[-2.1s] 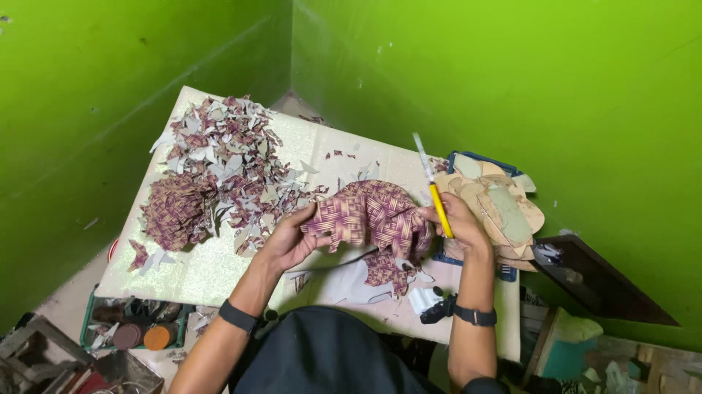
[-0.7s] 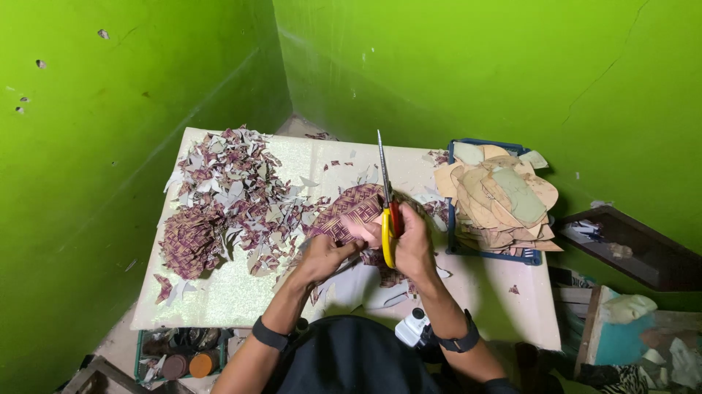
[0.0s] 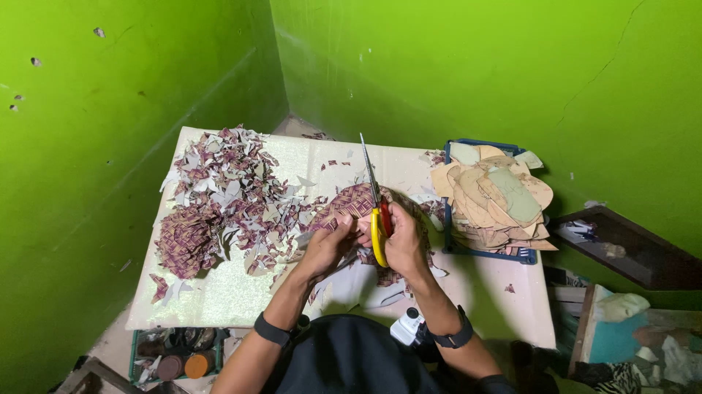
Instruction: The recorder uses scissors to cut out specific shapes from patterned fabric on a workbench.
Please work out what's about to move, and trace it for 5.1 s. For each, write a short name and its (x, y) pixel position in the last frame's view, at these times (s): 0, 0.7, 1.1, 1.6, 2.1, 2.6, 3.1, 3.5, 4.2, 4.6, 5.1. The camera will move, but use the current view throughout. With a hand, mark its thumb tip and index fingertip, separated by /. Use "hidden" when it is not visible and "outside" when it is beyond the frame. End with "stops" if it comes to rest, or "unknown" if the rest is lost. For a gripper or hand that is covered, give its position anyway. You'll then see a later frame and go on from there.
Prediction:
yellow and red handled scissors: (377, 205) (415, 195) (420, 197) (421, 198) (426, 202) (419, 229) (388, 243) (380, 238) (389, 240) (393, 238) (396, 239)
purple patterned fabric sheet: (351, 211) (358, 208) (361, 208) (362, 211) (362, 214) (356, 198) (376, 207) (372, 211) stops
pink pattern template: (360, 227) (368, 218) (371, 224) (373, 228) (372, 228) (351, 190) (353, 190) (348, 197) (353, 197) stops
left hand: (348, 223)/(362, 232) (349, 219)/(363, 219) (354, 218)/(360, 215) (366, 231)/(365, 223) (367, 237)/(366, 234) (348, 206)/(339, 222) (350, 200)/(351, 193) (349, 208)/(353, 204) (347, 213)/(354, 205) (359, 211)/(365, 208) (350, 210)/(355, 204)
right hand: (363, 225)/(368, 219) (375, 213)/(397, 208) (381, 216)/(403, 210) (382, 213)/(403, 210) (390, 215)/(407, 213) (417, 232)/(416, 237) (387, 256)/(378, 260) (382, 246)/(371, 251) (403, 250)/(384, 272) (406, 249)/(386, 268) (408, 255)/(395, 276)

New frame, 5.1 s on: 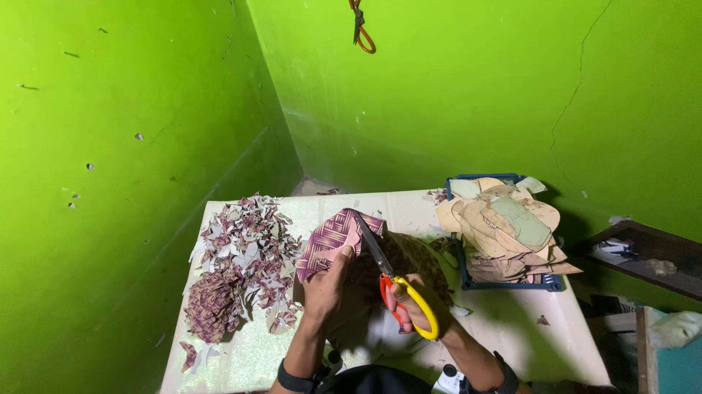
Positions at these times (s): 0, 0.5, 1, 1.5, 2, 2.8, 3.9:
yellow and red handled scissors: (389, 274) (398, 282) (400, 283) (412, 292) (427, 300) (432, 313) (438, 305)
purple patterned fabric sheet: (364, 250) (362, 254) (358, 254) (354, 259) (352, 262) (352, 265) (349, 269)
pink pattern template: (348, 241) (352, 249) (348, 252) (353, 265) (350, 289) (352, 301) (359, 303)
left hand: (343, 252)/(348, 246) (348, 258)/(348, 263) (340, 257)/(343, 255) (333, 273)/(337, 277) (336, 289)/(348, 274) (337, 300)/(356, 291) (346, 304)/(362, 294)
right hand: (399, 287)/(397, 310) (407, 293)/(404, 316) (414, 300)/(411, 317) (434, 308)/(428, 324) (437, 318)/(443, 319) (442, 340)/(448, 321) (447, 325)/(457, 316)

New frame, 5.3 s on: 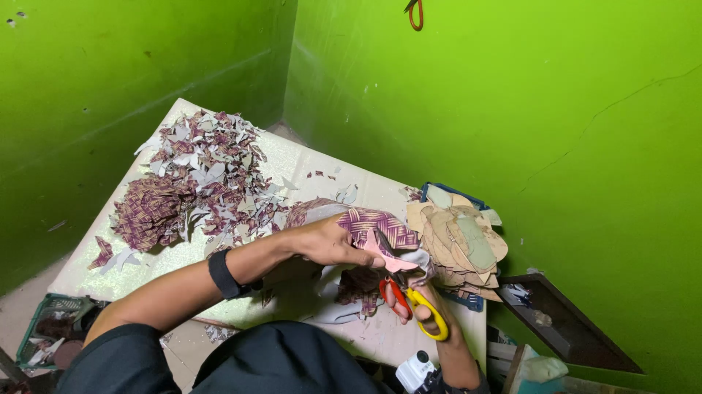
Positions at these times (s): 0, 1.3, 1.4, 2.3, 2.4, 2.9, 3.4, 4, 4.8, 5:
yellow and red handled scissors: (399, 278) (395, 291) (393, 292) (400, 300) (401, 298) (400, 296) (385, 254) (388, 240) (506, 276) (519, 289)
purple patterned fabric sheet: (356, 230) (416, 248) (420, 250) (380, 247) (383, 246) (373, 246) (361, 265) (360, 271) (572, 388) (572, 388)
pink pattern template: (386, 256) (389, 271) (390, 272) (345, 300) (344, 298) (340, 304) (344, 258) (330, 275) (470, 288) (479, 296)
small patterned fabric cutout: hidden hidden hidden hidden hidden hidden hidden (352, 239) (422, 265) (443, 273)
left hand: (379, 268)/(395, 250) (386, 279)/(401, 259) (385, 279)/(400, 259) (336, 302)/(375, 296) (336, 301)/(377, 295) (334, 300)/(368, 298) (335, 259)/(362, 259) (327, 271)/(350, 257) (475, 302)/(474, 244) (484, 316)/(472, 256)
right hand: (426, 315)/(387, 294) (423, 319)/(388, 317) (413, 317)/(386, 321) (404, 311)/(411, 319) (402, 317)/(409, 317) (415, 319)/(410, 314) (416, 279)/(372, 261) (404, 256)/(381, 268) (460, 294)/(476, 285) (474, 294)/(490, 291)

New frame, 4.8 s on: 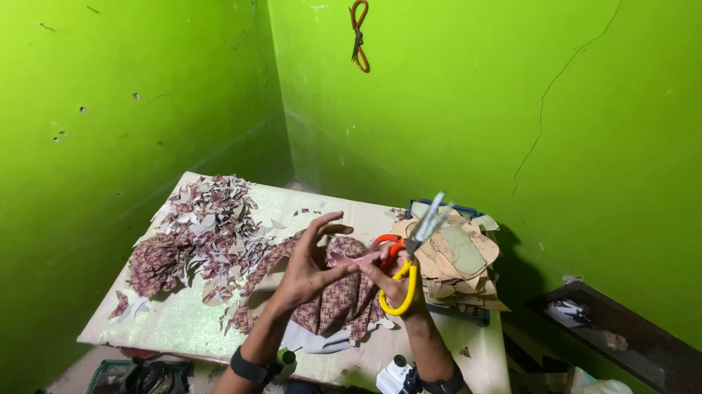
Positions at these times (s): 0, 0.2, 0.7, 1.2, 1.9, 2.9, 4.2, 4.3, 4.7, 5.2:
yellow and red handled scissors: (410, 247) (424, 258) (449, 266) (432, 269) (423, 267) (427, 271) (396, 294) (397, 295) (402, 290) (408, 296)
pink pattern template: (362, 260) (373, 267) (391, 277) (391, 289) (386, 281) (382, 272) (363, 241) (360, 245) (360, 241) (369, 249)
small patterned fabric cutout: (339, 254) (354, 256) (397, 263) (395, 267) (384, 267) (379, 263) (358, 232) (358, 234) (356, 230) (366, 239)
left hand: (355, 269)/(341, 214) (366, 281)/(348, 227) (369, 280)/(365, 253) (383, 293)/(385, 282) (379, 294)/(378, 285) (388, 286)/(383, 276) (378, 252)/(370, 240) (378, 252)/(368, 244) (378, 252)/(367, 246) (391, 258)/(383, 246)
right hand: (366, 272)/(382, 261) (379, 270)/(395, 264) (400, 273)/(421, 268) (393, 276)/(411, 273) (388, 273)/(406, 270) (396, 273)/(411, 275) (387, 321)/(378, 293) (390, 320)/(382, 290) (399, 323)/(391, 293) (407, 328)/(393, 302)

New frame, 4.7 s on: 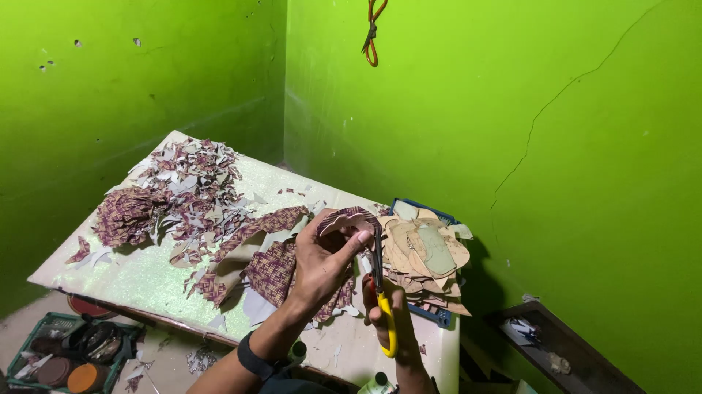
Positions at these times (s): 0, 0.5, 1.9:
yellow and red handled scissors: (380, 287) (385, 290) (400, 294)
pink pattern template: (351, 223) (358, 233) (360, 238)
small patterned fabric cutout: (349, 212) (357, 224) (362, 231)
left hand: (366, 236)/(357, 229) (377, 245)/(371, 234) (374, 249)/(369, 242)
right hand: (372, 317)/(368, 290) (380, 318)/(369, 296) (385, 303)/(384, 285)

